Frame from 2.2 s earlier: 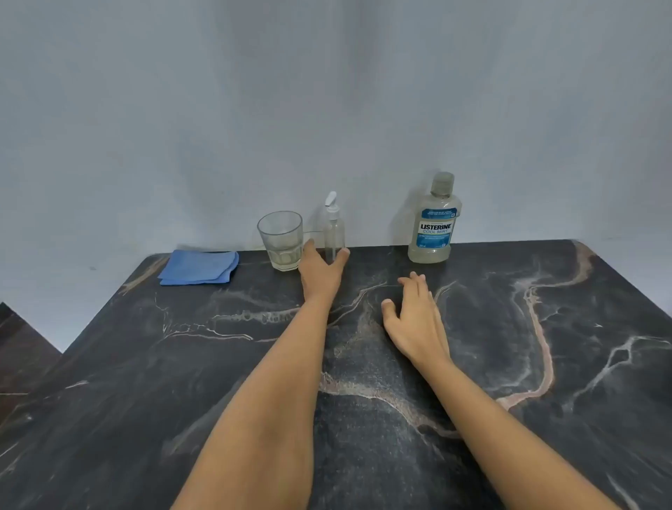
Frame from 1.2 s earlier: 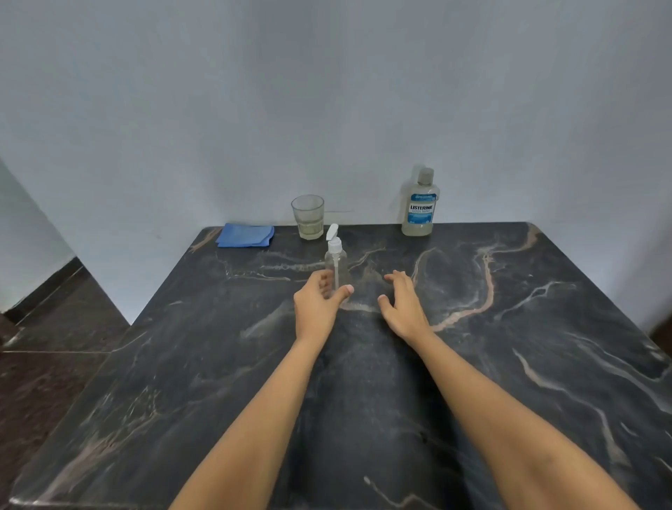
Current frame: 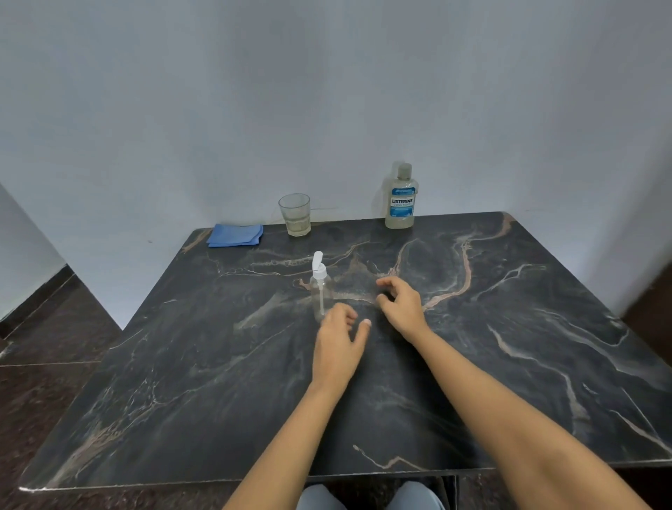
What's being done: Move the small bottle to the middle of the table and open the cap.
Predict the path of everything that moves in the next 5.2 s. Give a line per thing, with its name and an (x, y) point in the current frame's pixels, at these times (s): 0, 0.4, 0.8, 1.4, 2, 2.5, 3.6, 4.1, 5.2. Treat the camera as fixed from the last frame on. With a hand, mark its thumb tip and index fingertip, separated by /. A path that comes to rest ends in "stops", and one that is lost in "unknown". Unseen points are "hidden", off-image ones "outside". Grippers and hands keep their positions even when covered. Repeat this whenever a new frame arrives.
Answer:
small clear plastic bottle: (322, 297) (322, 297) (322, 297) (322, 297) (322, 297) (322, 297) (331, 331) (333, 334) (335, 329)
white pump nozzle with tube: (319, 269) (319, 269) (319, 269) (319, 269) (319, 269) (319, 269) (333, 301) (332, 304) (379, 337)
large Listerine bottle: (401, 202) (401, 202) (401, 202) (407, 206) (443, 272) (447, 283) (447, 295) stops
translucent Listerine cap: (404, 170) (404, 170) (404, 170) (409, 176) (450, 234) (452, 246) stops
left hand: (368, 322)/(355, 317) (381, 287)/(377, 279) (375, 284)/(370, 273) (375, 285)/(370, 275) (385, 300)/(378, 290) (333, 307)/(309, 302) (341, 341)/(335, 314) (345, 341)/(335, 311) (350, 340)/(332, 317)
right hand: (382, 297)/(378, 283) (404, 266)/(408, 256) (393, 228)/(417, 216) (384, 218)/(411, 212) (410, 283)/(452, 267) (410, 300)/(459, 291) (325, 307)/(333, 302) (325, 313)/(331, 297) (371, 323)/(383, 325)

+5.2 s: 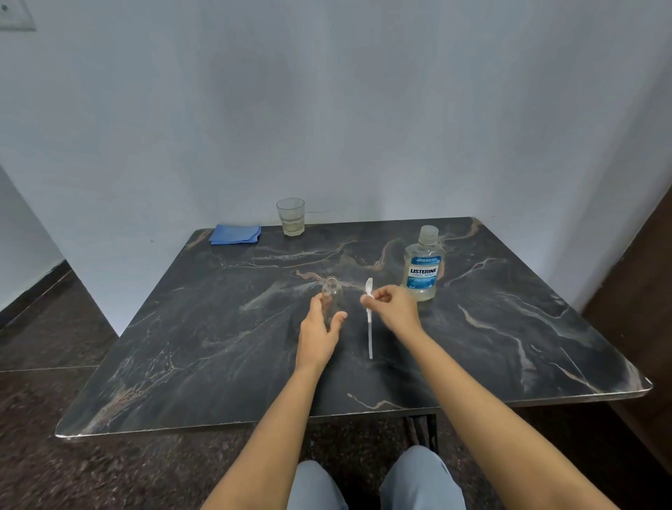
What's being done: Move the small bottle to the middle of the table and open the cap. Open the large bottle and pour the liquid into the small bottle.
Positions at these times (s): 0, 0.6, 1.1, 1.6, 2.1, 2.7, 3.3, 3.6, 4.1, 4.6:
white pump nozzle with tube: (369, 301) (370, 312) (384, 313) stops
large Listerine bottle: (423, 270) (423, 270) (423, 270) (423, 270) (434, 287) stops
translucent Listerine cap: (428, 234) (428, 234) (428, 234) (429, 236) hidden hidden hidden hidden hidden (442, 241)
left hand: (344, 312)/(329, 295) (350, 313)/(327, 292) (350, 282)/(318, 266) (411, 287)/(391, 261) (435, 285)/(420, 267) (434, 295)/(432, 272) (436, 299)/(433, 275) (438, 300)/(433, 287) stops
right hand: (361, 298)/(371, 300) (366, 309)/(370, 313) (421, 257)/(423, 250) (420, 242)/(425, 234) (413, 238)/(443, 245) (426, 236)/(449, 253) (404, 243)/(448, 251) (434, 232)/(448, 252) (427, 238)/(445, 251) (424, 248)/(438, 238)

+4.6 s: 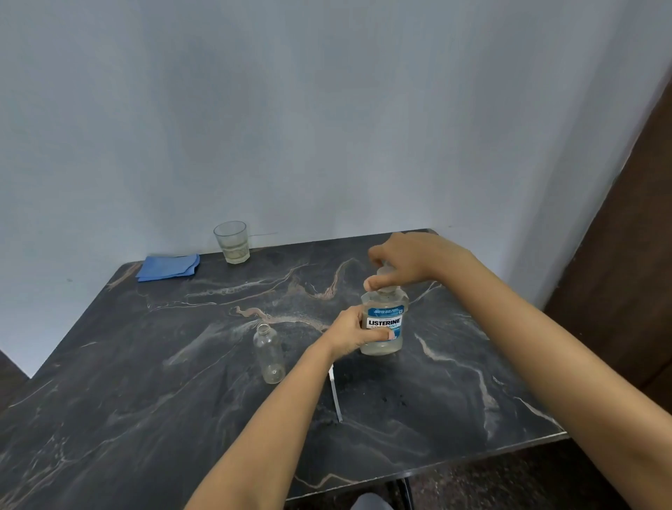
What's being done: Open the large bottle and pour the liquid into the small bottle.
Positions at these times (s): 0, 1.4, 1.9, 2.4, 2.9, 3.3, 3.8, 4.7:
large Listerine bottle: (383, 323) (383, 322) (382, 322) (329, 336) (322, 336) (318, 334) (319, 328) (318, 322)
translucent Listerine cap: (385, 274) (428, 365) (428, 365) (428, 365) (428, 365) (428, 365) hidden hidden
left hand: (392, 338)/(389, 321) (337, 364)/(321, 335) (278, 368)/(236, 347) (285, 373)/(268, 350) stops
right hand: (367, 282)/(384, 267) (416, 335)/(430, 307) (376, 328)/(387, 304) (328, 344)/(329, 317) (324, 346)/(323, 316) (322, 345)/(318, 315) (324, 337)/(316, 307) (327, 328)/(314, 299)

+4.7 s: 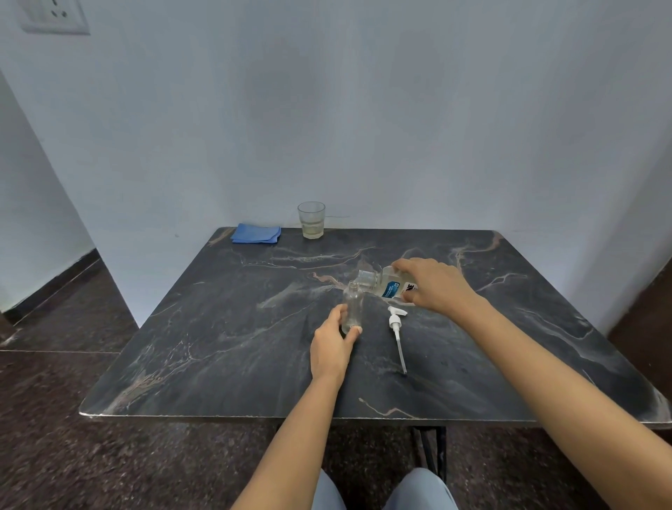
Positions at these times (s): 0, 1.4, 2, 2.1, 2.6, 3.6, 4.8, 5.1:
right hand: (404, 291)/(394, 267) (405, 289)/(393, 266) (406, 287)/(393, 265) (406, 287)/(393, 266) (407, 285)/(393, 265) (406, 284)/(393, 264) (410, 280)/(393, 263) (410, 279)/(393, 263)

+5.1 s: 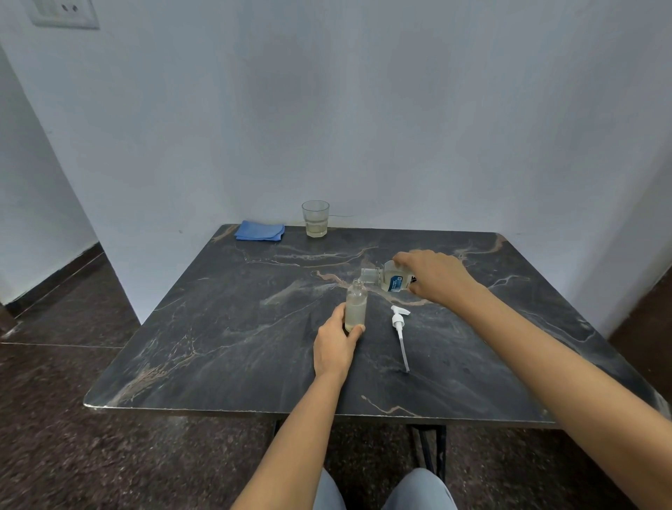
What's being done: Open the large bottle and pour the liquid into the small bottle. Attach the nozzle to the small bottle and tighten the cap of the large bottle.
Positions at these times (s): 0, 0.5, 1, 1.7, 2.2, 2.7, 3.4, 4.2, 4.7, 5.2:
white pump nozzle with tube: (398, 320) (398, 320) (398, 320) (398, 320) (398, 320) (398, 320) (398, 320) (393, 315) (391, 209) (375, 225)
large Listerine bottle: (400, 279) (399, 279) (400, 279) (400, 278) (400, 278) (398, 289) (442, 297) stops
right hand: (414, 278)/(397, 262) (416, 276)/(398, 260) (417, 275)/(398, 260) (417, 273)/(397, 260) (416, 275)/(398, 261) (406, 301)/(401, 278) (435, 301)/(450, 284) (390, 315)/(396, 308) (391, 215)/(388, 205) (378, 229)/(374, 219)

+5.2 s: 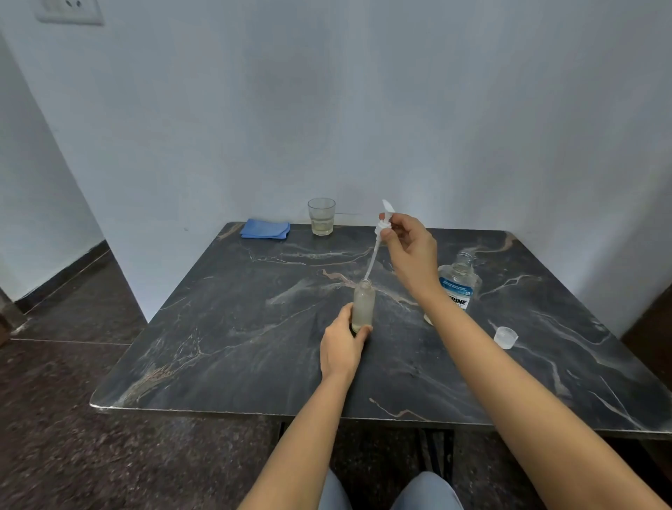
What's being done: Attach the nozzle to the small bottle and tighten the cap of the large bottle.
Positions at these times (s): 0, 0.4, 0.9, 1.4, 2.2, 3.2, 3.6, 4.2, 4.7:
white pump nozzle with tube: (383, 224) (370, 251) (365, 277) stops
left hand: (369, 326)/(359, 306) (370, 326)/(359, 306) (370, 326)/(359, 305) (370, 326)/(359, 306) (371, 326)/(359, 305) (370, 325)/(360, 306) (370, 326)/(357, 308) (370, 327)/(357, 311) (374, 330)/(345, 308)
right hand: (386, 228)/(383, 218) (373, 255)/(369, 244) (365, 284)/(364, 273) (368, 282)/(363, 272) (368, 284)/(358, 272) (363, 284)/(356, 275) (360, 286)/(363, 275) (361, 281)/(370, 272) (389, 309)/(391, 298)

